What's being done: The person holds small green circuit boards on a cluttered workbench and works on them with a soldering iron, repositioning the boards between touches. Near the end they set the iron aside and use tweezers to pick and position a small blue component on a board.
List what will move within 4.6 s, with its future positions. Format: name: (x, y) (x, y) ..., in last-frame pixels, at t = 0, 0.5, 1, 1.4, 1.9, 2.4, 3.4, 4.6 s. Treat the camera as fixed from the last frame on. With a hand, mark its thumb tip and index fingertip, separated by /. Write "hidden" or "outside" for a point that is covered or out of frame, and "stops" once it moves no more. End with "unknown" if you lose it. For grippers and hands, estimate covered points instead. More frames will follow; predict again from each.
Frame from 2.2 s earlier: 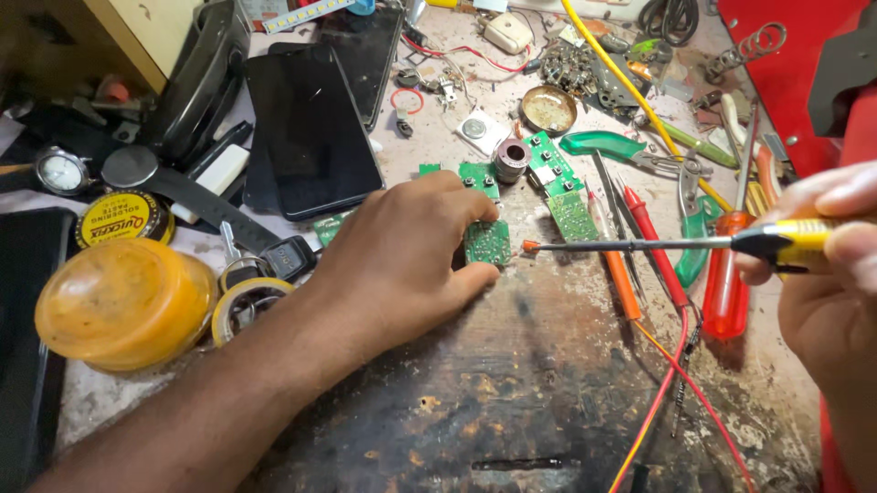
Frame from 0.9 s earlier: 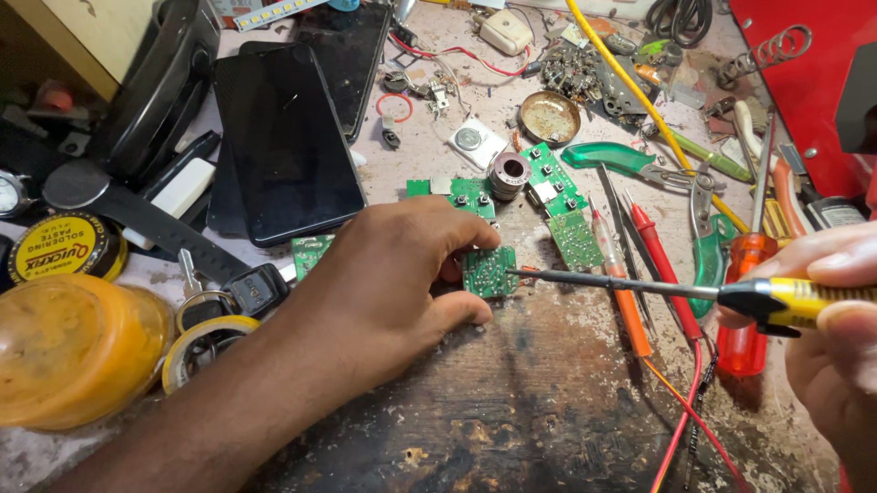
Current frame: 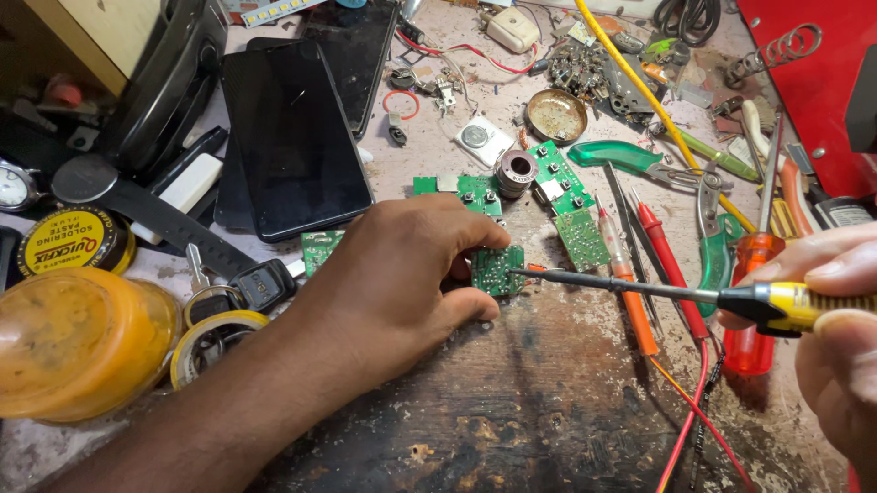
yellow-handled soldering iron: (741, 301) (740, 300) (729, 295) (735, 260) (728, 262) (723, 248) (724, 248) (718, 257)
left hand: (496, 311)/(498, 246) (495, 312)/(500, 246) (494, 307)/(506, 240) (486, 300)/(503, 231) (485, 300)/(505, 233) (487, 299)/(506, 233) (496, 314)/(493, 233) (501, 313)/(475, 234)
right hand: (849, 310)/(826, 295) (857, 312)/(825, 295) (823, 309)/(812, 295) (835, 252)/(812, 248) (827, 261)/(808, 256) (823, 244)/(801, 241) (822, 230)/(797, 238) (842, 244)/(791, 264)

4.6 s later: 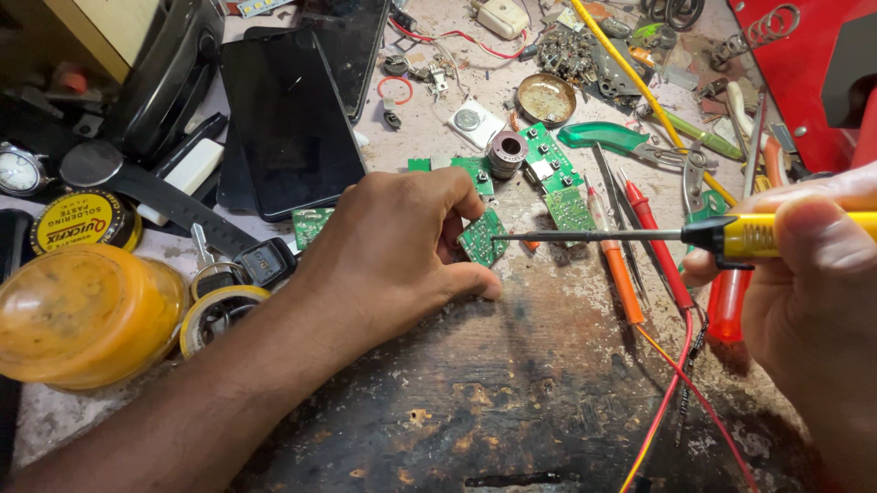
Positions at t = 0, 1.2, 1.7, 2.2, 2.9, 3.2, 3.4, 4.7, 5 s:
yellow-handled soldering iron: (704, 234) (711, 253) (708, 249) (705, 250) (830, 173) (829, 177) (821, 178) (780, 216) (728, 237)
small green circuit board with blue component: (482, 238) (485, 233) (487, 232) (487, 230) (495, 200) (491, 158) (481, 162) (482, 240) (482, 241)
left hand: (496, 293)/(470, 217) (481, 273)/(476, 206) (479, 267)/(474, 213) (487, 263)/(479, 216) (484, 228)/(478, 195) (458, 150)/(486, 200) (449, 138)/(474, 202) (481, 269)/(475, 212) (475, 271)/(475, 212)
right hand: (820, 216)/(775, 239) (832, 266)/(803, 264) (822, 247)/(795, 247) (813, 257)/(775, 256) outside/(821, 220) outside/(825, 228) outside/(820, 228) outside/(806, 242) (853, 218)/(763, 245)

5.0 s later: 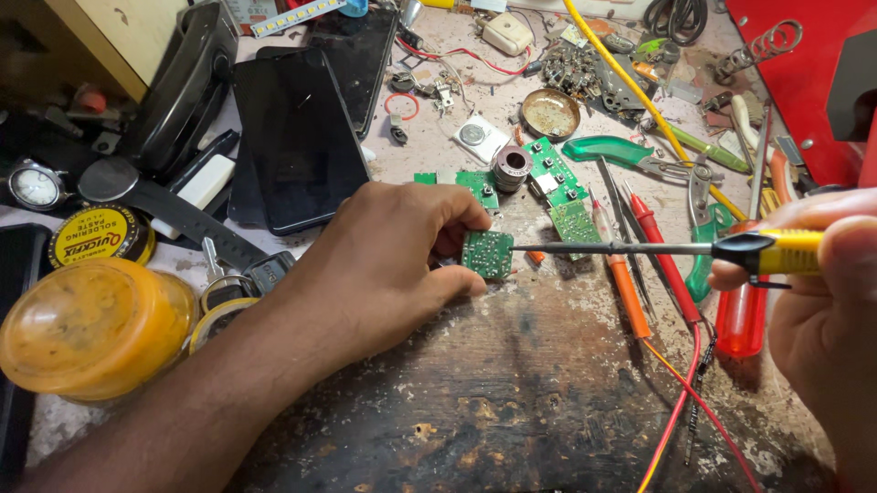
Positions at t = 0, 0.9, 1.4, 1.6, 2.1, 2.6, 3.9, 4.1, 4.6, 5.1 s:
yellow-handled soldering iron: (736, 249) (716, 247) (707, 221) (706, 220) (700, 225) (713, 216) (712, 226) (708, 235) (716, 224) (714, 223)
right hand: (863, 232)/(772, 258) (835, 236)/(792, 245) (810, 205)/(781, 208) (809, 203)/(778, 201) (820, 218)/(774, 200) (848, 191)/(788, 209) (841, 211)/(783, 228) (837, 221)/(782, 228) (845, 203)/(788, 221) (835, 212)/(787, 221)

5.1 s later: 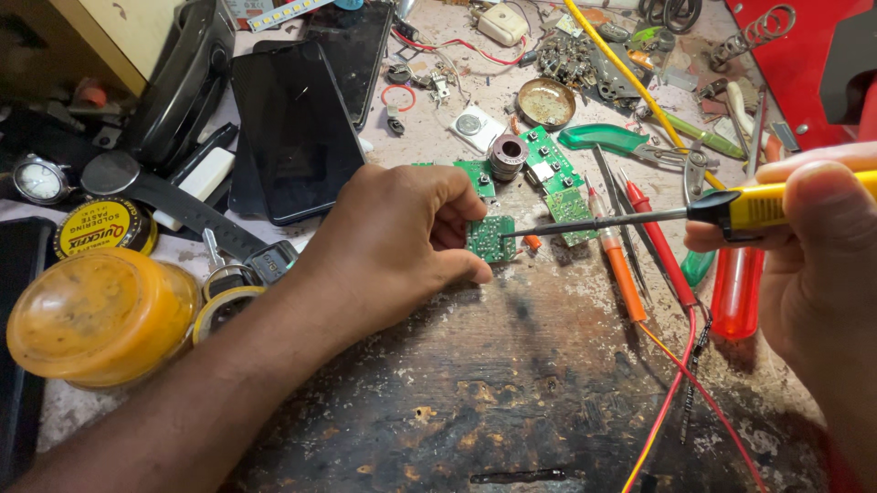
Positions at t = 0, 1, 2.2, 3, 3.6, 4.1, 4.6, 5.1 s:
yellow-handled soldering iron: (710, 210) (730, 205) (722, 241) (713, 237) (759, 199) (746, 206) (739, 208) (716, 216)
small green circuit board with blue component: (489, 238) (486, 234) (485, 237) (486, 235) (490, 219) (494, 221) (488, 244) (486, 248)
left hand: (487, 276)/(472, 224) (486, 280)/(457, 228) (482, 272)/(465, 224) (484, 270)/(465, 222) (486, 221)/(464, 231) (485, 215)/(457, 232) (479, 268)/(474, 220) (481, 273)/(473, 224)
right hand: (828, 195)/(782, 206) (856, 195)/(795, 213) (851, 217)/(781, 237) (845, 225)/(784, 234) outside/(817, 216) (873, 195)/(815, 215) (861, 197)/(806, 218) (845, 199)/(789, 221)

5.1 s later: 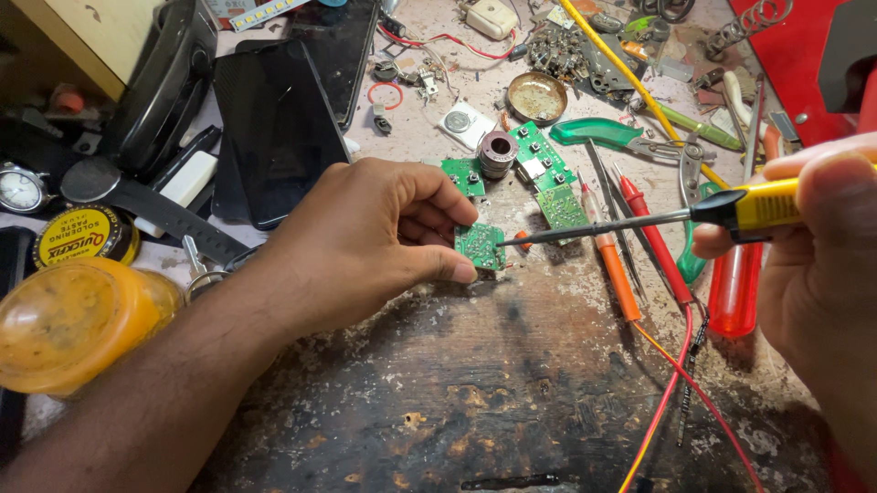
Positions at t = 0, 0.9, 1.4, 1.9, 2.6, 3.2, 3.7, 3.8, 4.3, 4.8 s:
yellow-handled soldering iron: (714, 210) (703, 207) (694, 182) (694, 187) (695, 175) (703, 211) (703, 206) (703, 204) (732, 178) (712, 208)
left hand: (475, 273)/(466, 222) (468, 268)/(476, 207) (462, 261)/(473, 207) (465, 263)/(472, 207) (463, 261)/(467, 210) (467, 264)/(471, 206) (463, 258)/(470, 206) (466, 253)/(473, 205) (470, 260)/(473, 208) (467, 264)/(476, 206)
right hand: (846, 190)/(789, 213) (821, 186)/(781, 196) (799, 134)/(767, 169) (782, 132)/(775, 184) (806, 131)/(775, 180) (799, 182)/(776, 206) (803, 177)/(783, 196) (804, 172)/(782, 194) (852, 162)/(784, 192) (822, 182)/(787, 222)

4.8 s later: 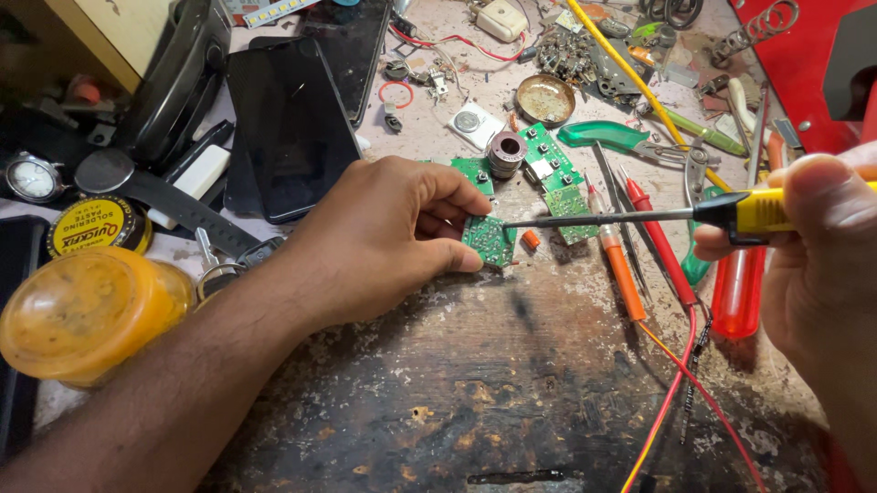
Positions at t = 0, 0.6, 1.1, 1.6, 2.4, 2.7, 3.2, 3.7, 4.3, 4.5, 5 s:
yellow-handled soldering iron: (715, 212) (732, 214) (720, 213) (714, 209) (707, 202) (710, 169) (716, 201) (713, 210) (706, 184) (706, 181) (714, 202)
right hand: (824, 189)/(789, 228) (844, 186)/(779, 227) (834, 188)/(782, 219) (819, 183)/(771, 225) (812, 184)/(786, 193) (833, 169)/(785, 173) (834, 185)/(789, 207) (821, 190)/(777, 215) (808, 150)/(779, 164) (813, 146)/(783, 164) (839, 148)/(781, 180)

